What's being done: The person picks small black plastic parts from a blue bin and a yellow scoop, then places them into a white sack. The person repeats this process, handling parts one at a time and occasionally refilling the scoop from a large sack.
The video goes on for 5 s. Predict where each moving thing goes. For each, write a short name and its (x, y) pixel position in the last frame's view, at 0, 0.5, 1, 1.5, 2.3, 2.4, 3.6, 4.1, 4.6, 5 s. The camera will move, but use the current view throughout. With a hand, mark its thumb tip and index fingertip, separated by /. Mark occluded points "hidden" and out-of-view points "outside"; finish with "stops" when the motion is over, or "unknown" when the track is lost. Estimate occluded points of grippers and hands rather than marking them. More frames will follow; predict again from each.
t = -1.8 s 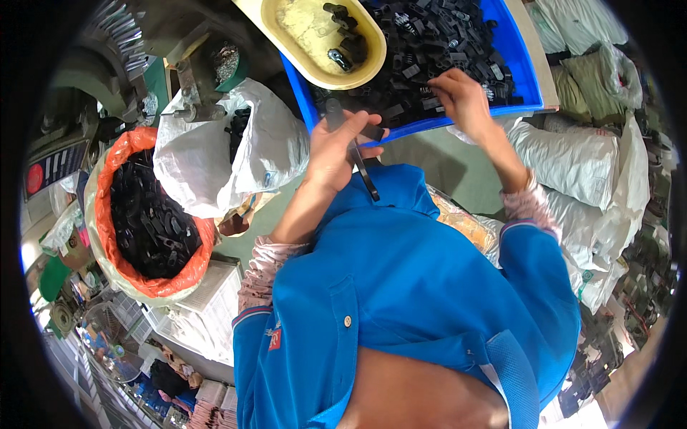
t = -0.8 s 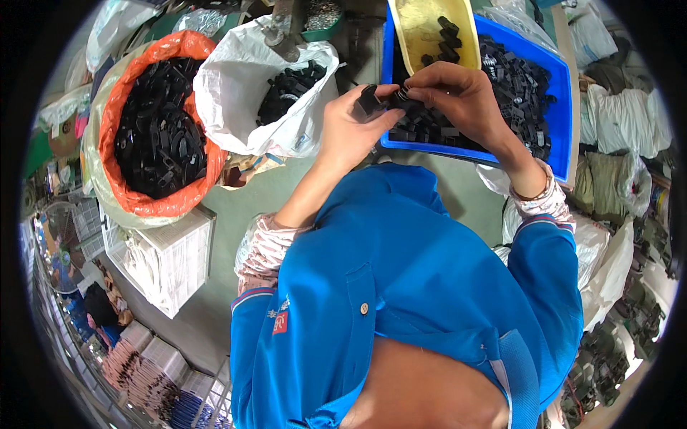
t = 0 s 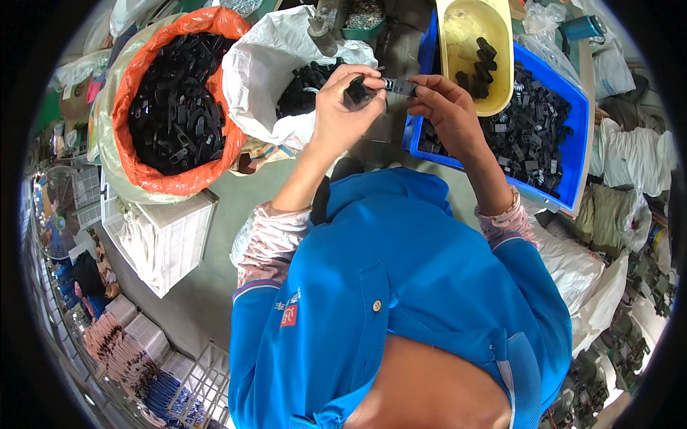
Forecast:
curved black plastic handle: (357, 92) (354, 78) (363, 129) (374, 132) (397, 122) (397, 121) (317, 60) (307, 38) (314, 29) (307, 26)
short black plastic connector: hidden hidden hidden hidden hidden hidden (354, 41) (342, 28) (348, 23) (340, 18)
left hand: (382, 91)/(379, 84) (381, 85)/(376, 83) (382, 113)/(386, 93) (395, 126)/(393, 108) (407, 135)/(394, 115) (402, 133)/(391, 120) (319, 75)/(305, 74) (301, 51)/(300, 32) (308, 35)/(313, 17) (297, 39)/(298, 30)
right hand: (420, 90)/(408, 81) (416, 82)/(406, 71) (431, 69)/(420, 64) (411, 86)/(407, 79) (418, 108)/(417, 114) (418, 107)/(414, 112) (355, 52)/(342, 34) (339, 40)/(336, 22) (343, 30)/(343, 19) (374, 28)/(370, 19)

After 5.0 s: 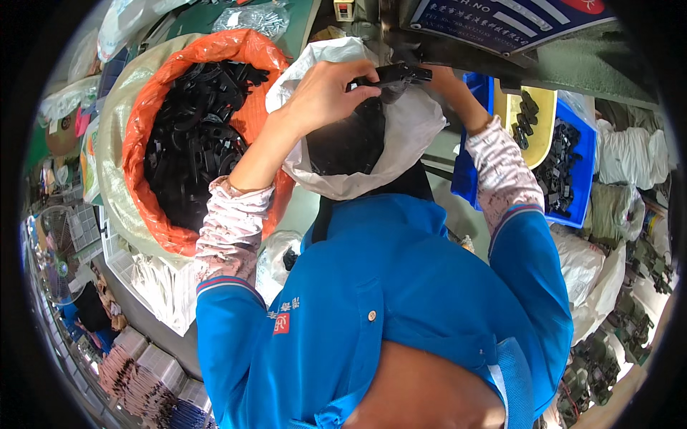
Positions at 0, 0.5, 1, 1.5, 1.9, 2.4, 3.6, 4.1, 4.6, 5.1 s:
curved black plastic handle: (381, 77) (368, 93) hidden hidden hidden hidden hidden hidden hidden hidden
curved black plastic handle: hidden hidden hidden (298, 142) (407, 172) (503, 198) (498, 161) (491, 172) (495, 186) (514, 183)
short black plastic connector: (419, 74) (403, 79) hidden hidden hidden hidden hidden hidden hidden hidden
left hand: (370, 92)/(368, 79) (360, 115)/(350, 81) (198, 149)/(184, 148) (270, 142)/(284, 114) (415, 146)/(414, 140) (525, 182)/(518, 174) (514, 178)/(512, 160) (504, 182)/(506, 162) (503, 187)/(512, 176) (517, 187)/(530, 178)
right hand: (419, 66)/(412, 55) (427, 61)/(424, 49) (421, 52)/(422, 46) (389, 59)/(384, 62) (473, 101)/(477, 94) (536, 178)/(542, 172) (536, 162)/(537, 156) (523, 180)/(522, 170) (518, 160)/(501, 168) (530, 158)/(521, 160)

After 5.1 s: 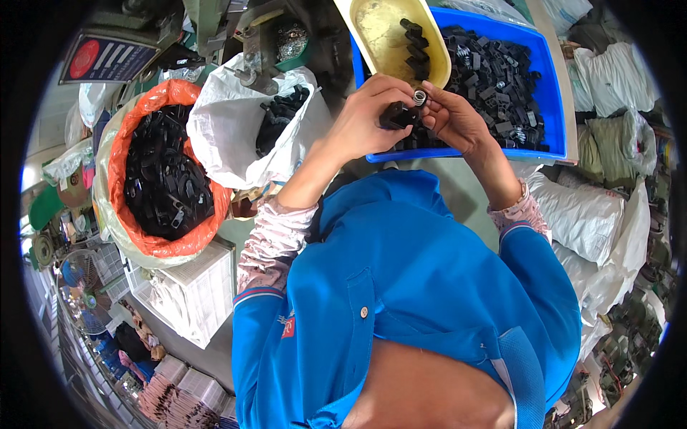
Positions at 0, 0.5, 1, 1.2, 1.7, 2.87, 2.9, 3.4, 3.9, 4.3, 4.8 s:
curved black plastic handle: (396, 116) (391, 110) (375, 112) (359, 96) (358, 121) (371, 132) (372, 132) (386, 141) (407, 124) (411, 117) (382, 112)
small black plastic block with spring: (419, 101) (423, 101) (407, 97) (406, 90) (408, 82) (428, 88) (430, 86) (417, 101) hidden hidden hidden
left hand: (407, 119)/(413, 101) (404, 114)/(406, 100) (390, 111)/(386, 97) (390, 98)/(382, 98) (372, 91)/(373, 84) (386, 106)/(388, 94) (389, 111)/(391, 97) (408, 131)/(410, 113) (418, 136)/(407, 103) (415, 132)/(401, 126) (391, 122)/(373, 128)
right hand: (429, 84)/(419, 91) (438, 97)/(424, 92) (423, 99)/(413, 89) (419, 94)/(411, 79) (425, 80)/(418, 78) (444, 86)/(438, 83) (447, 83)/(440, 81) (428, 92)/(423, 89) (426, 115)/(424, 118) (460, 97)/(456, 94) (497, 72)/(493, 65)

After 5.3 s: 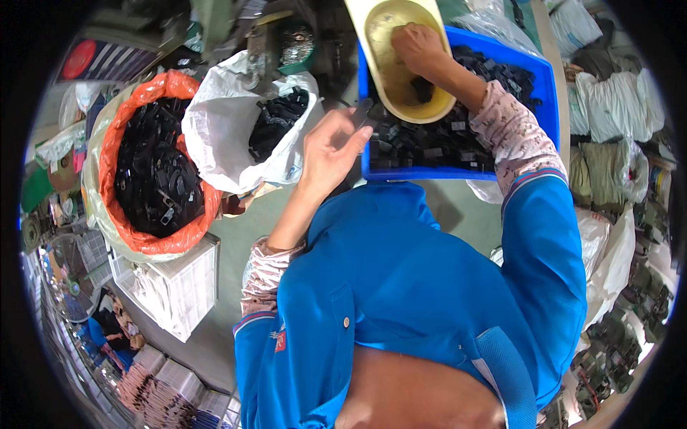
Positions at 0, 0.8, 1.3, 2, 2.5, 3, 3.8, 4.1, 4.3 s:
curved black plastic handle: (355, 120) (265, 110) (241, 91) (247, 83) (239, 76) hidden hidden hidden hidden
curved black plastic handle: hidden hidden hidden hidden hidden hidden (152, 167) (230, 152) (323, 145)
short black plastic connector: hidden (295, 83) (266, 75) (272, 67) (252, 58) hidden hidden hidden hidden
left hand: (363, 134)/(346, 140) (272, 122)/(260, 127) (236, 107)/(235, 87) (230, 100)/(229, 88) (236, 98)/(232, 84) (167, 163)/(164, 149) (129, 166)/(135, 157) (218, 133)/(223, 124) (338, 120)/(339, 119)
right hand: (405, 48)/(402, 42) (299, 90)/(295, 76) (266, 85)/(260, 72) (286, 60)/(282, 55) (323, 55)/(318, 43) (328, 41)/(328, 34) (239, 74)/(245, 71) (408, 101)/(410, 89) (465, 132)/(460, 119)

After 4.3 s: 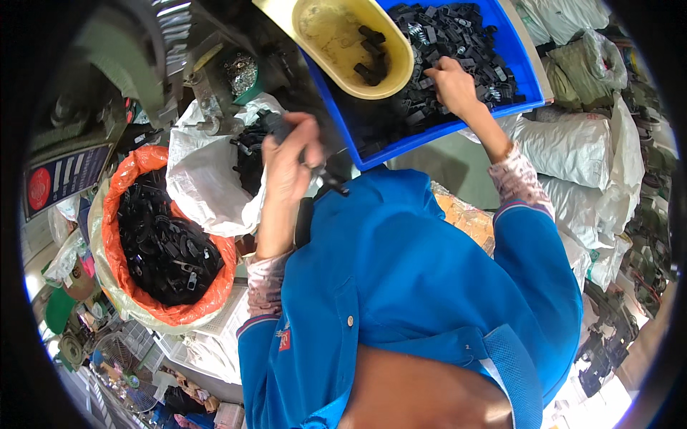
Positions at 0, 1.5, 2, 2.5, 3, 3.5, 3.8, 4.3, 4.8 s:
curved black plastic handle: (304, 156) (354, 117) (325, 132) (317, 129) (287, 135) (282, 131) (295, 163) (321, 168) (325, 161)
small black plastic block with spring: hidden (380, 102) (334, 112) (328, 112) (317, 107) (323, 106) (330, 92) (331, 100) (331, 117)
left hand: (308, 126)/(308, 124) (379, 116)/(371, 98) (340, 131)/(324, 113) (330, 123)/(314, 104) (309, 122)/(300, 112) (306, 119)/(301, 120) (293, 126)/(290, 118) (328, 142)/(329, 123) (332, 141)/(332, 127)
right hand: (436, 85)/(425, 74) (399, 97)/(391, 92) (358, 108)/(339, 108) (336, 107)/(322, 103) (338, 108)/(328, 103) (337, 102)/(327, 96) (345, 80)/(327, 80) (337, 88)/(330, 84) (334, 112)/(332, 107)

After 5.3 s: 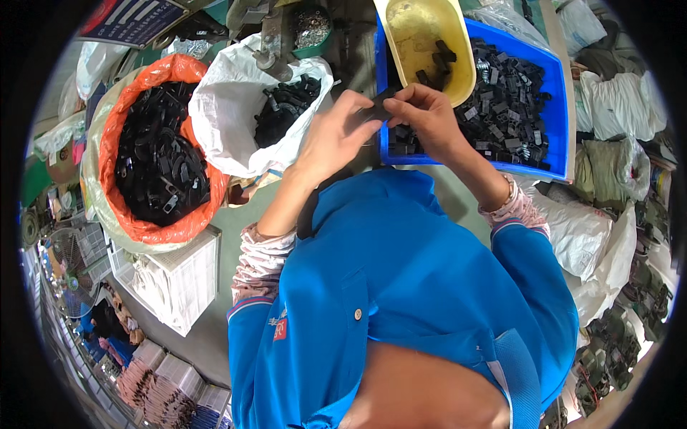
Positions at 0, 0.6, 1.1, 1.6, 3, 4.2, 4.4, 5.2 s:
curved black plastic handle: (368, 114) (327, 101) (287, 89) (264, 86) (259, 60) hidden hidden hidden
short black plastic connector: hidden hidden (337, 68) (297, 67) (295, 43) hidden hidden hidden
left hand: (377, 128)/(365, 103) (339, 108)/(324, 105) (295, 101)/(280, 101) (267, 98)/(253, 101) (253, 72)/(248, 64) (196, 154)/(185, 142) (184, 202)/(179, 192) (99, 230)/(100, 214)
right hand: (388, 106)/(391, 107) (433, 42)/(435, 35) (352, 50)/(348, 46) (301, 72)/(299, 59) (287, 53)/(293, 45) (345, 20)/(344, 15) (328, 24)/(328, 19) (247, 51)/(253, 48)

